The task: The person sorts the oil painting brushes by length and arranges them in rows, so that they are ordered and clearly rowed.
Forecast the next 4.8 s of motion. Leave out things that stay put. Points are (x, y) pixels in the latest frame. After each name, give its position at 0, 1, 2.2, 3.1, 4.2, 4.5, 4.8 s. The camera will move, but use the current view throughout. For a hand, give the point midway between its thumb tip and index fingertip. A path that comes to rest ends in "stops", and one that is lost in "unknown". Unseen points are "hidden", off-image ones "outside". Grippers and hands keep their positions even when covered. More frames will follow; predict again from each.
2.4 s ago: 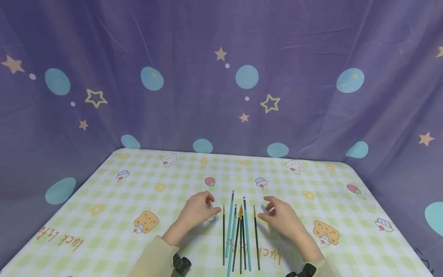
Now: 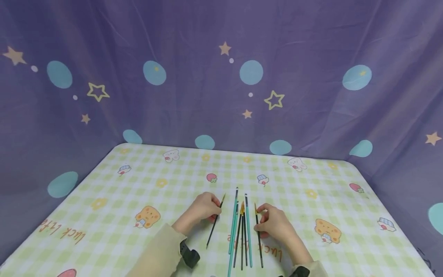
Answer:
thin black paintbrush: (216, 221) (188, 193) (174, 180) stops
left hand: (214, 210) (186, 184) (171, 173) (174, 171) (174, 173) (183, 177) (196, 183)

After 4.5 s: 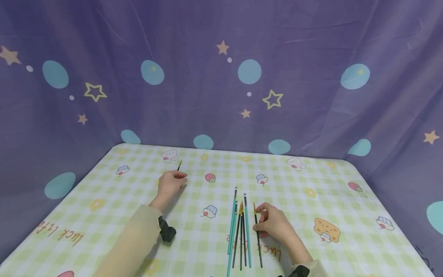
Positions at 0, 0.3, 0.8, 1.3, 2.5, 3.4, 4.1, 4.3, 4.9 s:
long teal paintbrush: (232, 220) (232, 220) (232, 220) (232, 220) (233, 220) (230, 221) (224, 217) (220, 216) (203, 219)
left hand: (181, 177) (194, 184) (216, 197) (230, 211) (231, 213) (227, 213) (220, 209) (217, 208) (202, 208)

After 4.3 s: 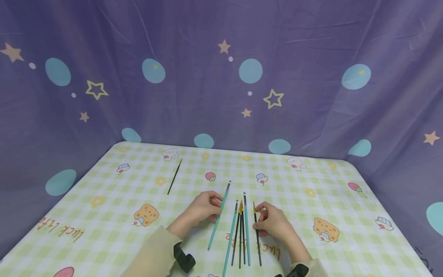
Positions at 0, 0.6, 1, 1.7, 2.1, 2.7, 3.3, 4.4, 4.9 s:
long teal paintbrush: (219, 215) (203, 217) (191, 218) (164, 222) (155, 225) (151, 232) stops
left hand: (217, 206) (201, 206) (189, 208) (162, 212) (153, 217) (150, 224) (149, 224) (167, 213) (188, 209)

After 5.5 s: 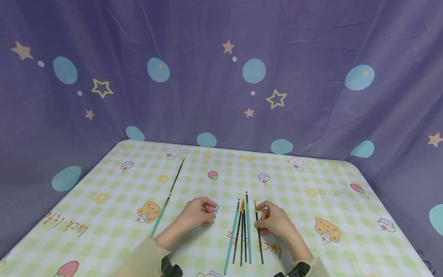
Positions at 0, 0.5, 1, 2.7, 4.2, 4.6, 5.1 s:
long teal paintbrush: (232, 235) (232, 235) (232, 235) (227, 236) (175, 236) (166, 237) (166, 234)
left hand: (212, 212) (227, 217) (233, 220) (227, 220) (176, 220) (167, 219) (164, 216)

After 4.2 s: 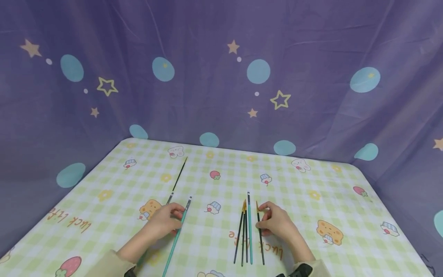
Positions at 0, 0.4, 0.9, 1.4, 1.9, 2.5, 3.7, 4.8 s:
long teal paintbrush: (177, 235) (168, 235) (167, 232) stops
left hand: (178, 219) (169, 218) (166, 215) (166, 214) (167, 212) (191, 209) (236, 219) (235, 217)

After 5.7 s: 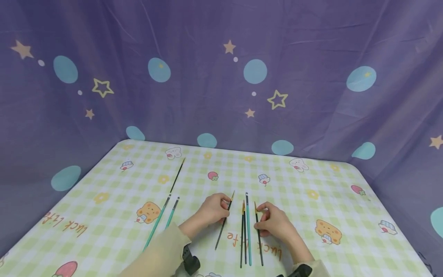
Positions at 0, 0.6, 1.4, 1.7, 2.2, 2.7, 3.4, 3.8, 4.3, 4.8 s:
thin black paintbrush: (225, 220) (208, 202) (188, 180) (185, 176) stops
left hand: (224, 207) (207, 188) (186, 167) (182, 165) (180, 165) (180, 166) (180, 168) (181, 169) (195, 177) (212, 194)

